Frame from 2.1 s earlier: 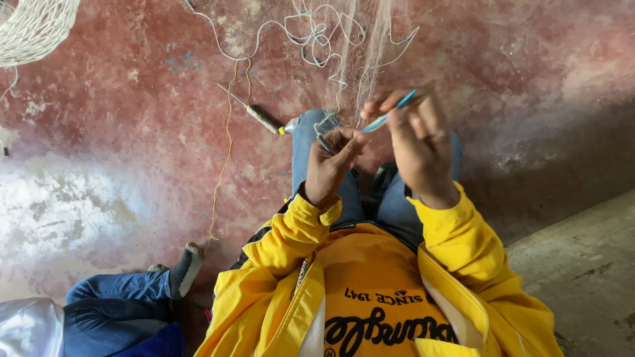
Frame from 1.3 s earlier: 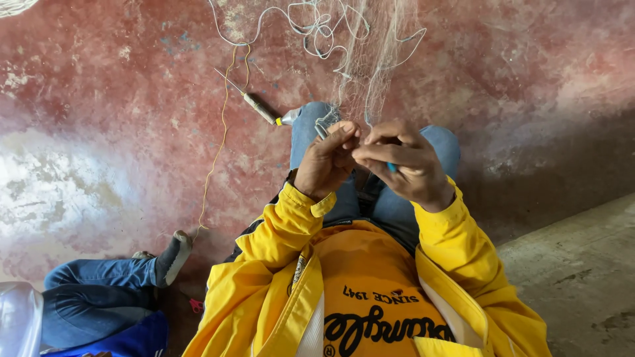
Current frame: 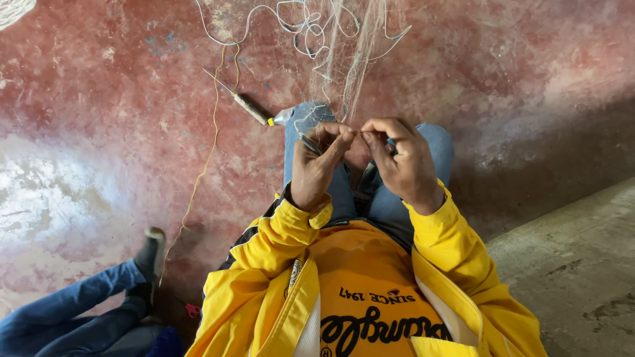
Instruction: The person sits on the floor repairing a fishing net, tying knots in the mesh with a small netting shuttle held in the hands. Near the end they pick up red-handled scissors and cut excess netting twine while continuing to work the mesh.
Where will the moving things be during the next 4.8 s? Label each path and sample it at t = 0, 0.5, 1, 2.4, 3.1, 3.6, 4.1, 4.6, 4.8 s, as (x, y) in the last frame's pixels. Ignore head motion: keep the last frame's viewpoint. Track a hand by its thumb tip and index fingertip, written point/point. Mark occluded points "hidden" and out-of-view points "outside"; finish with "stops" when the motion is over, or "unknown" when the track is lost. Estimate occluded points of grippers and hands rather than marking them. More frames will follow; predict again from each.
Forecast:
blue netting shuttle: (391, 145) (397, 135) (392, 147) (379, 210) (368, 160) (364, 151) (417, 159) (415, 193) (415, 201)
fishing net with weighted cord: (352, 64) (354, 69) (359, 69) (345, 67) (362, 71) (379, 71) (369, 72) (365, 76) (367, 76)
left hand: (351, 135)/(352, 132) (347, 132)/(351, 128) (354, 142)/(357, 137) (346, 134)/(346, 136) (333, 151)/(338, 121) (331, 138)/(360, 129) (339, 148)/(347, 127) (347, 156)/(347, 135) (350, 157)/(348, 137)
right hand: (367, 130)/(363, 125) (370, 130)/(365, 129) (368, 135)/(366, 131) (351, 205)/(342, 201) (378, 165)/(367, 153) (369, 154)/(365, 140) (402, 164)/(404, 142) (400, 204)/(396, 194) (398, 211)/(395, 202)

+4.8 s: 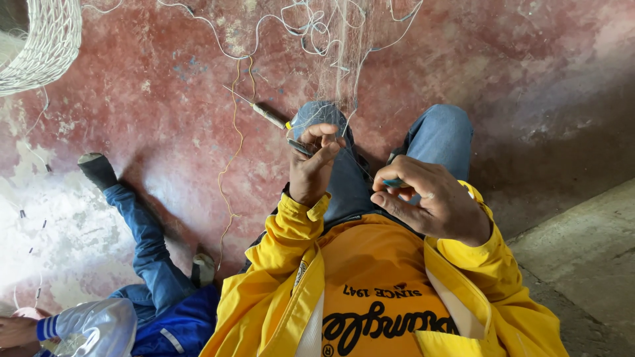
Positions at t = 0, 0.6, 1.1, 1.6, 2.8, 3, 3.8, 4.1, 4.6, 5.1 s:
blue netting shuttle: (392, 183) (380, 196) (355, 144) (351, 148) (364, 188) (353, 179) (354, 190) (394, 208) (448, 273) (349, 276)
fishing net with weighted cord: (343, 64) (340, 65) (345, 62) (351, 61) (351, 65) (346, 65) (331, 73) (326, 81) (305, 87) (317, 88)
left hand: (338, 147)/(334, 128) (348, 147)/(338, 137) (317, 133)/(329, 146) (327, 128)/(338, 145) (339, 128)/(338, 132) (309, 127)/(316, 133) (317, 153)/(310, 149) (308, 153)/(310, 139) (316, 148)/(314, 137) (344, 156)/(338, 145)
right hand: (376, 196)/(372, 187) (362, 211)/(358, 203) (356, 139)/(342, 132) (352, 155)/(343, 144) (345, 182)/(333, 178) (338, 185)/(331, 171) (354, 194)/(329, 174) (384, 216)/(364, 201) (453, 300)/(454, 285) (345, 281)/(330, 272)

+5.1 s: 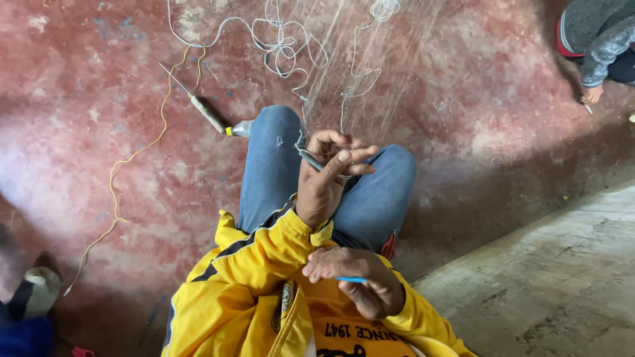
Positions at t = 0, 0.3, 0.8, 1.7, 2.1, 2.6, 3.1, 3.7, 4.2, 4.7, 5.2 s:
blue netting shuttle: (351, 280) (415, 207) (387, 162) (461, 207) (372, 177) (376, 149) (430, 188) (370, 237) (355, 232) (368, 232) (347, 233)
fishing net with weighted cord: (342, 77) (351, 77) (362, 77) (353, 79) (348, 75) (359, 72) (357, 74) (357, 78) stops
left hand: (347, 154)/(343, 142) (341, 156)/(341, 144) (351, 171)/(353, 153) (354, 158)/(345, 136) (334, 141)/(339, 135) (345, 152)/(341, 136) (343, 147)/(338, 134) (336, 149)/(333, 134) (327, 149)/(331, 139) (360, 166)/(343, 147) (350, 164)/(334, 145)
right hand: (347, 286)/(325, 276) (416, 214)/(398, 202) (394, 155)/(390, 152) (452, 203)/(451, 193) (379, 183)/(369, 170) (383, 155)/(376, 140) (427, 187)/(420, 182) (370, 237)/(355, 232) (356, 234)/(342, 231) (367, 236)/(353, 233) (346, 236)/(331, 235)

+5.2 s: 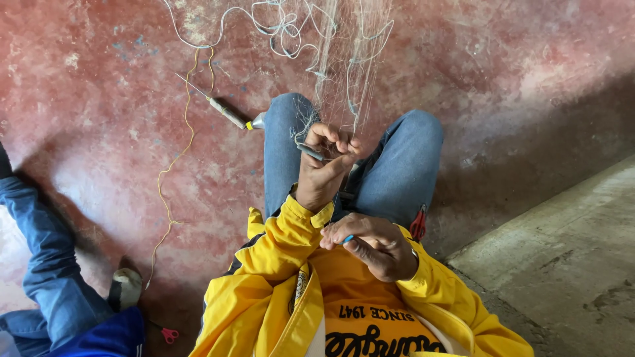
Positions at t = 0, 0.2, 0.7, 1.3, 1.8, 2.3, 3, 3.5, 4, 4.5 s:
blue netting shuttle: (348, 239) (346, 236) (373, 183) (369, 164) (364, 146) (370, 135) (409, 203) (434, 249) (427, 233) (408, 116)
fishing net with weighted cord: (345, 64) (347, 65) (342, 68) (345, 72) (350, 67) (351, 58) (334, 59) (335, 62) (331, 50) (340, 49)
left hand: (353, 157)/(333, 139) (356, 161)/(336, 142) (320, 144)/(328, 137) (327, 152)/(333, 144) (315, 139)/(342, 145) (311, 129)/(349, 131) (342, 140)/(330, 114) (349, 136)/(339, 133) (345, 133)/(325, 138) (317, 115)/(325, 140)
right hand: (348, 243)/(332, 243) (349, 240)/(334, 240) (378, 189)/(368, 183) (382, 165)/(380, 173) (376, 144)/(372, 142) (354, 152)/(345, 146) (385, 213)/(379, 203) (415, 269)/(412, 243) (413, 259)/(406, 231) (416, 120)/(398, 101)

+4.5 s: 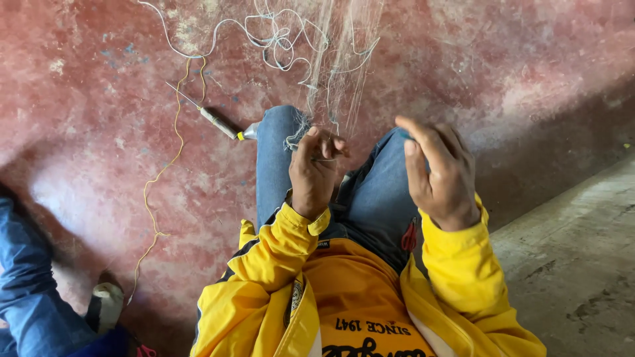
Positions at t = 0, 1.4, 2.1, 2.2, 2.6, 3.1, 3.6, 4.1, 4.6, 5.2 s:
blue netting shuttle: (405, 134) hidden (358, 152) (406, 177) (400, 168) (400, 230) (365, 264) (383, 266) (409, 322) (392, 337)
fishing net with weighted cord: (337, 67) (342, 63) (339, 62) (335, 62) (333, 67) (329, 70) (329, 73) (324, 73) (319, 87) (331, 95)
left hand: (313, 130)/(322, 154) (320, 129)/(331, 147) (327, 133)/(334, 154) (321, 130)/(330, 150) (313, 127)/(319, 144) (309, 125)/(315, 141) (339, 135)/(322, 147) (318, 135)/(309, 144) (281, 137)/(290, 140) (285, 145)/(295, 147)
right hand: (412, 138)/(395, 120) (390, 161)/(381, 151) (368, 164)/(363, 160) (404, 167)/(396, 160) (381, 168)/(382, 160) (373, 233)/(364, 231) (343, 265)/(328, 261) (358, 271)/(350, 262) (438, 337)/(384, 312) (460, 270)/(439, 221)

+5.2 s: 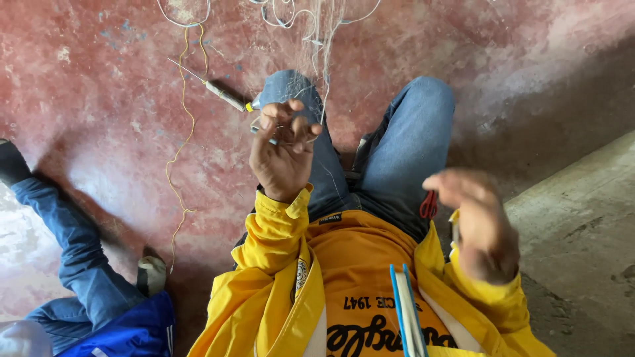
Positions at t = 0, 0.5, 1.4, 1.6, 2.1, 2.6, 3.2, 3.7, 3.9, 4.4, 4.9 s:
fishing net with weighted cord: (317, 55) (293, 52) (316, 54) (318, 54) (335, 55) (345, 54) (333, 50) (308, 47) (309, 47) (306, 51) (302, 50)
red-handled scissors: (429, 203) (428, 200) (431, 213) (448, 215) (377, 142) (374, 137) (385, 141) (425, 200) (423, 196) (421, 174) (424, 207)
left hand: (272, 120)/(284, 121) (247, 117)/(261, 114) (285, 123)/(298, 120) (291, 123)/(305, 122) (311, 137)/(331, 132) (327, 136)/(342, 133) (308, 123)/(321, 124) (245, 105)/(255, 101) (234, 108)/(243, 104) (241, 116)/(250, 114) (253, 109)/(263, 107)
right hand: (470, 251)/(448, 195) (423, 199)/(435, 173) (419, 241)/(425, 206) (435, 232)/(438, 216) (379, 147)/(382, 121) (382, 137)/(377, 114) (377, 161)/(388, 128) (421, 222)/(426, 192) (418, 216)/(424, 187) (422, 188)/(423, 163) (422, 228)/(421, 198)

